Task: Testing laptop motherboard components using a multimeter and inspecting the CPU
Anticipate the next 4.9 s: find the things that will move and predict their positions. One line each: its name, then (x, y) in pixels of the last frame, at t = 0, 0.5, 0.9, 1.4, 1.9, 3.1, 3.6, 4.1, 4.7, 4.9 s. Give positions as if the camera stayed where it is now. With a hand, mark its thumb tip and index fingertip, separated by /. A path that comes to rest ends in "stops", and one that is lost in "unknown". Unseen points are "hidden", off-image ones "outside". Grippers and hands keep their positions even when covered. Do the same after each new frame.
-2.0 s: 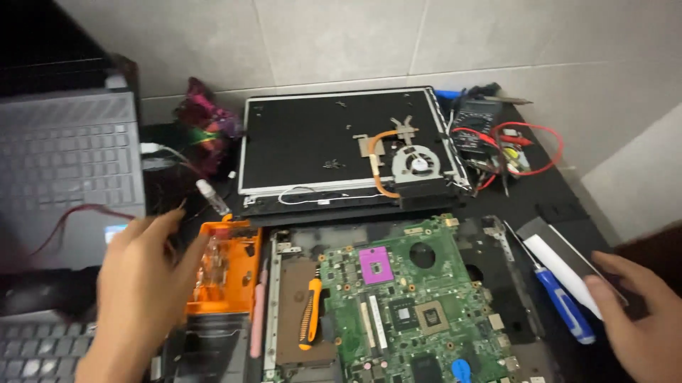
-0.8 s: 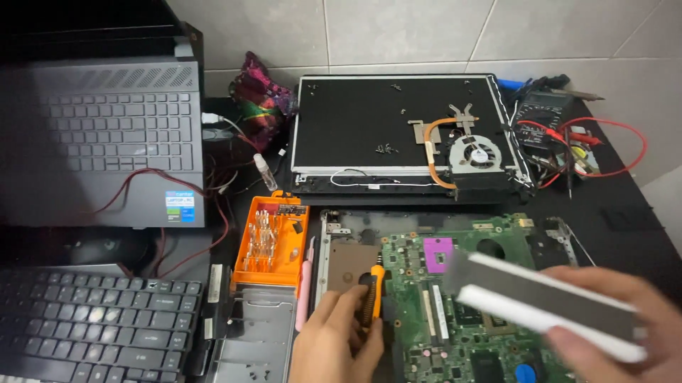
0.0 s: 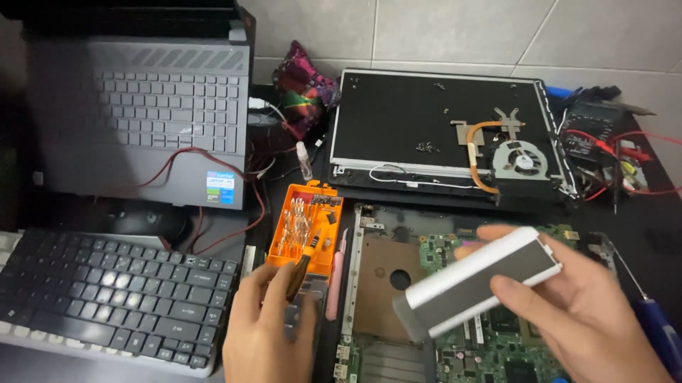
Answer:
white and grey cleaning brush: (480, 283) (385, 247) (393, 296) (390, 272) (389, 266) (392, 300) (387, 284) (375, 264) (385, 297) (359, 335)
left hand: (308, 293)/(298, 266) (401, 281)/(400, 246) (379, 298)/(400, 279) (375, 286)/(395, 258) (387, 279)/(403, 253) (365, 302)/(399, 275) (359, 296)/(397, 262) (366, 281)/(394, 253) (354, 305)/(395, 274) (371, 357)/(378, 310)
right hand: (432, 289)/(415, 209) (441, 334)/(443, 256) outside/(402, 335) outside/(399, 335) (399, 380)/(398, 335) (406, 368)/(398, 339) (403, 373)/(398, 337) outside/(394, 335) (397, 370)/(395, 334) (399, 358)/(395, 337)

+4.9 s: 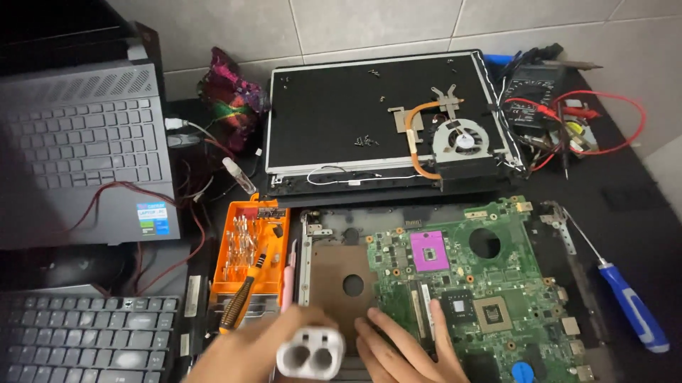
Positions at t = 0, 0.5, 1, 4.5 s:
white and grey cleaning brush: (311, 353) (308, 358) (298, 359) hidden
left hand: (324, 374)/(330, 322) (329, 381)/(334, 324) (326, 376)/(327, 326) outside/(344, 355)

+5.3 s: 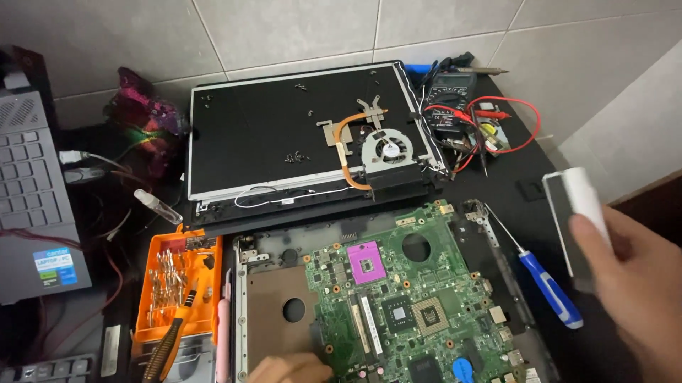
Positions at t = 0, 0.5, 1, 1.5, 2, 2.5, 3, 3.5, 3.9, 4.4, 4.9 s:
white and grey cleaning brush: (578, 226) (346, 375) (282, 347) (325, 358) (351, 364) (253, 350) (346, 369) (336, 364) (271, 370) (310, 359) (280, 369)
square chip with tan metal frame: (429, 316) (435, 316) (441, 315) (399, 317) (398, 322) (397, 327) (402, 317) (402, 336) (406, 342) (393, 349) (407, 352)
left hand: (341, 370)/(338, 375) (365, 333)/(366, 325) (302, 343)/(247, 302) (368, 357)/(332, 309) (353, 338)/(364, 331) outside/(329, 358) (350, 361)/(367, 335) (346, 345)/(353, 327) (329, 370)/(312, 327) (343, 363)/(344, 320) (297, 341)/(304, 314)
right hand: (569, 234)/(568, 218) (403, 347)/(398, 337) (440, 319)/(447, 317) (411, 325)/(401, 301) (412, 338)/(403, 323) (417, 326)/(410, 318) (416, 332)/(428, 264) (414, 336)/(407, 305) (411, 333)/(399, 301) (378, 344)/(390, 259) outside/(365, 279)

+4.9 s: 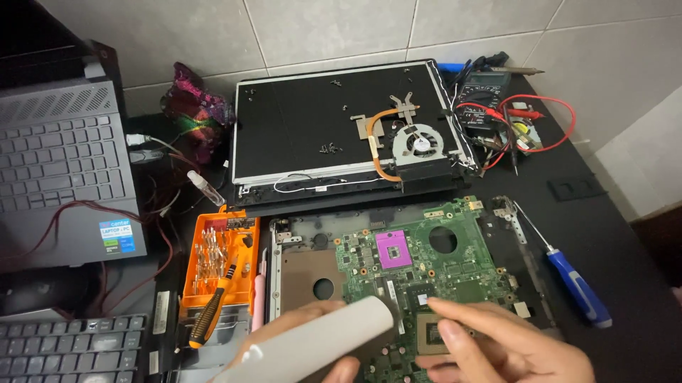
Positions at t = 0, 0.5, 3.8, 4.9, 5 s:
white and grey cleaning brush: (309, 345) (337, 336) (461, 294) (603, 263) (590, 260)
left hand: (326, 320)/(332, 298) (372, 349)/(372, 308) (387, 374)/(373, 291) (368, 344)/(375, 340) (353, 335)/(369, 321)
right hand: (382, 364)/(393, 267) (458, 369)/(450, 293) (483, 336)/(483, 313) (605, 292)/(634, 263) (607, 289)/(627, 262)

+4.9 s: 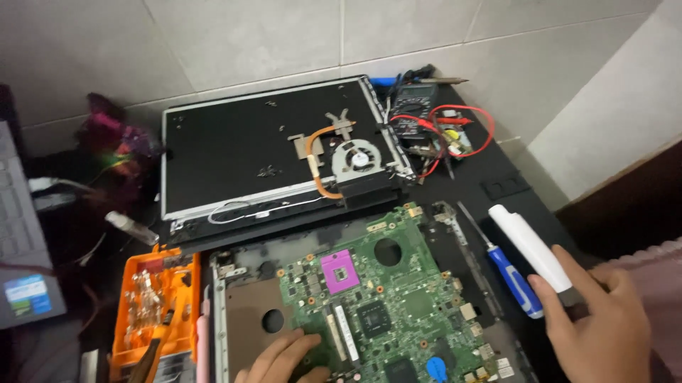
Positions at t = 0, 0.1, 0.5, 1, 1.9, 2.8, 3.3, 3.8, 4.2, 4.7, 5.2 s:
white and grey cleaning brush: (536, 255) (525, 255) (515, 250) stops
green CPU chip: hidden hidden hidden (349, 291) (330, 298) (325, 326) (324, 328) (342, 266) (342, 275) stops
left hand: (331, 371)/(339, 364) (314, 365)/(331, 346) outside (314, 348)/(318, 333) (306, 302)/(313, 288) (296, 310)/(306, 297) (295, 307)/(307, 299) (315, 309)/(310, 294) stops
right hand: (542, 282)/(561, 252) (543, 279)/(556, 252) (605, 257)/(577, 268) (352, 292)/(367, 315) (340, 286)/(332, 298) (340, 339)/(321, 301) (340, 342)/(320, 312) (349, 280)/(343, 265) (353, 288)/(344, 274) (350, 288)/(344, 275) (346, 289)/(340, 277)

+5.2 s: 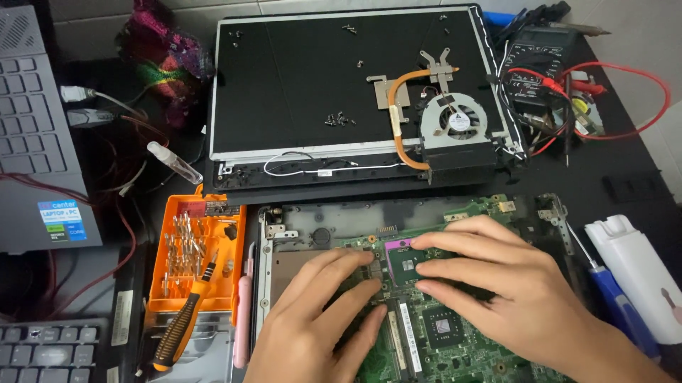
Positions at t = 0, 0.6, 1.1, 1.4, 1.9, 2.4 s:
left hand: (385, 305)/(381, 284) (386, 306)/(380, 286) (400, 324)/(398, 270) (416, 353)/(400, 272) (412, 328)/(408, 271) (411, 317)/(415, 269)
right hand: (421, 287)/(415, 271) (425, 287)/(408, 276) (427, 286)/(410, 271) (418, 284)/(409, 263) (422, 282)/(411, 260) (420, 298)/(409, 203)

